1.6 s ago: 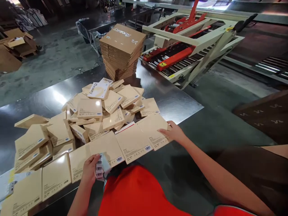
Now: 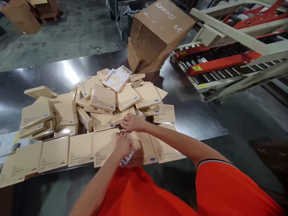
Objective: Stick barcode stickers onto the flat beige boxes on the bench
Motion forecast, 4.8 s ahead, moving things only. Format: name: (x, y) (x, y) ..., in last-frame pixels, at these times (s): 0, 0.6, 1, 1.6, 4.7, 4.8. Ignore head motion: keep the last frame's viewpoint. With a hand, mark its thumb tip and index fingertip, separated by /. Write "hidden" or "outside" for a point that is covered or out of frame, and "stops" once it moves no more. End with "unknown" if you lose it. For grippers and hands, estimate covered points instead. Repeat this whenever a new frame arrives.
strip of barcode stickers: (126, 158) hidden hidden hidden (91, 147) (93, 157)
flat beige box: (140, 148) (140, 148) (140, 149) (140, 148) (122, 97) (122, 97)
flat beige box: (167, 145) (167, 145) (167, 145) (167, 145) (149, 93) (148, 96)
left hand: (134, 146)/(132, 148) (133, 149)/(133, 153) (138, 162)/(138, 167) (137, 162)/(136, 166) (81, 125)/(83, 123) (87, 136)/(89, 133)
right hand: (126, 124)/(124, 125) (130, 128)/(133, 128) unknown

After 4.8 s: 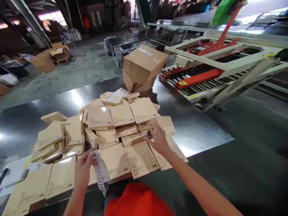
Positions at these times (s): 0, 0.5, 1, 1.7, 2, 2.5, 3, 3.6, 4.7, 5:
strip of barcode stickers: (99, 171) (107, 179) (114, 188) (132, 196) (158, 190) hidden hidden hidden (154, 178) (154, 184)
barcode sticker: hidden hidden hidden hidden (171, 162) (183, 161) (182, 160) stops
left hand: (94, 150)/(95, 148) (102, 173)/(105, 174) (112, 187)/(114, 181) (132, 196)/(132, 204) (156, 185)/(156, 193) (172, 182)/(172, 187) (172, 181)/(172, 187) (171, 181)/(172, 188) (154, 178)/(154, 182) (151, 178)/(152, 188)
right hand: (145, 135)/(145, 126) (123, 143)/(122, 132) (114, 189)/(116, 187) (136, 195)/(138, 198) (175, 163)/(174, 166) (187, 160)/(187, 163) (185, 160)/(185, 163) (180, 160)/(187, 162) (158, 177)/(159, 179) (158, 169)/(159, 173)

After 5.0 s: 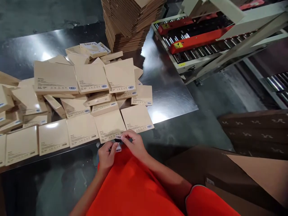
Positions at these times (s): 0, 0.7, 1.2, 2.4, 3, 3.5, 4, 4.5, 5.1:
strip of barcode stickers: (118, 147) (116, 145) (115, 145) (75, 158) (82, 153) (82, 152) (82, 152) (74, 154) (29, 166)
barcode sticker: (119, 137) (123, 133) (123, 133) (123, 131) stops
barcode sticker: hidden hidden hidden (79, 155) (96, 135) (95, 135) (96, 135) (94, 135) (92, 135)
left hand: (115, 143)/(115, 150) (115, 141)/(114, 148) (115, 141)/(114, 148) (75, 157)/(77, 161) (82, 149)/(82, 156) (82, 148)/(80, 157) (83, 147)/(80, 157) (70, 151)/(75, 153) (32, 165)/(34, 167)
right hand: (124, 135)/(124, 138) (125, 131)/(126, 133) (123, 131)/(127, 133) (75, 160)/(78, 160) (97, 134)/(98, 137) (97, 134)/(98, 136) (94, 134)/(100, 134) (80, 146)/(82, 142) (25, 168)/(30, 166)

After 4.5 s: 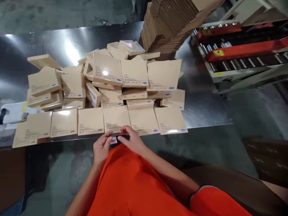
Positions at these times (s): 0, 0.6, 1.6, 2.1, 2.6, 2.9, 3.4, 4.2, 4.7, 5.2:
strip of barcode stickers: (113, 140) (78, 142) (84, 142) (86, 139) (87, 140) (84, 137) (63, 139) (57, 145) (61, 143) (60, 143)
barcode sticker: hidden (80, 140) (100, 128) stops
barcode sticker: hidden hidden hidden hidden hidden hidden (64, 137) (67, 130) (74, 129) (75, 129)
left hand: (111, 136)/(113, 140) (80, 142)/(80, 144) (85, 139)/(85, 144) (87, 137)/(86, 143) (87, 137)/(86, 143) (83, 136)/(84, 141) (62, 139)/(67, 136) (57, 138)/(57, 144) (62, 137)/(61, 143) (62, 137)/(60, 144)
right hand: (119, 134)/(120, 131) (78, 142)/(80, 142) (103, 128)/(102, 130) (104, 127)/(104, 130) (102, 127)/(104, 129) (104, 127)/(104, 126) (61, 139)/(65, 138) (68, 131)/(68, 133) (76, 129)/(76, 131) (76, 129)/(77, 131)

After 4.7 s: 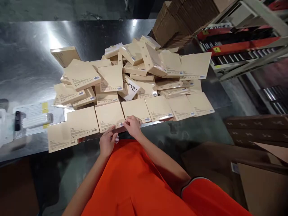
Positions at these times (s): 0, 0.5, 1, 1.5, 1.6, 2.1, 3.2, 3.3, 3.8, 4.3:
strip of barcode stickers: (117, 139) (117, 139) (117, 139) (116, 138) (115, 139) (95, 138) hidden hidden hidden (74, 135)
barcode sticker: hidden hidden hidden (116, 136) (115, 138) (94, 135) (95, 130) stops
left hand: (117, 133)/(117, 139) (117, 133)/(116, 140) (115, 133)/(117, 137) (116, 138)/(114, 136) (116, 139)/(114, 138) (93, 137)/(95, 142) (89, 139)/(90, 144) (89, 139)/(90, 144) (89, 138)/(89, 145) (71, 130)/(73, 134)
right hand: (124, 123)/(125, 126) (123, 123)/(125, 126) (127, 122)/(128, 122) (117, 139)/(117, 135) (117, 139)/(118, 135) (96, 136)/(98, 138) (98, 129)/(99, 132) (98, 129)/(99, 132) (98, 125)/(99, 126) (126, 128)/(121, 114)

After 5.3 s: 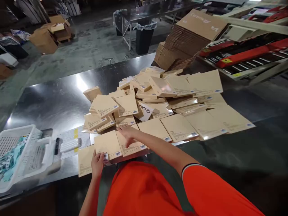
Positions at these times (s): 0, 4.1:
flat beige box: (130, 142) (128, 92)
flat beige box: (108, 146) (106, 90)
barcode sticker: (143, 146) (137, 93)
right hand: (125, 146)/(116, 130) (134, 145)/(128, 139)

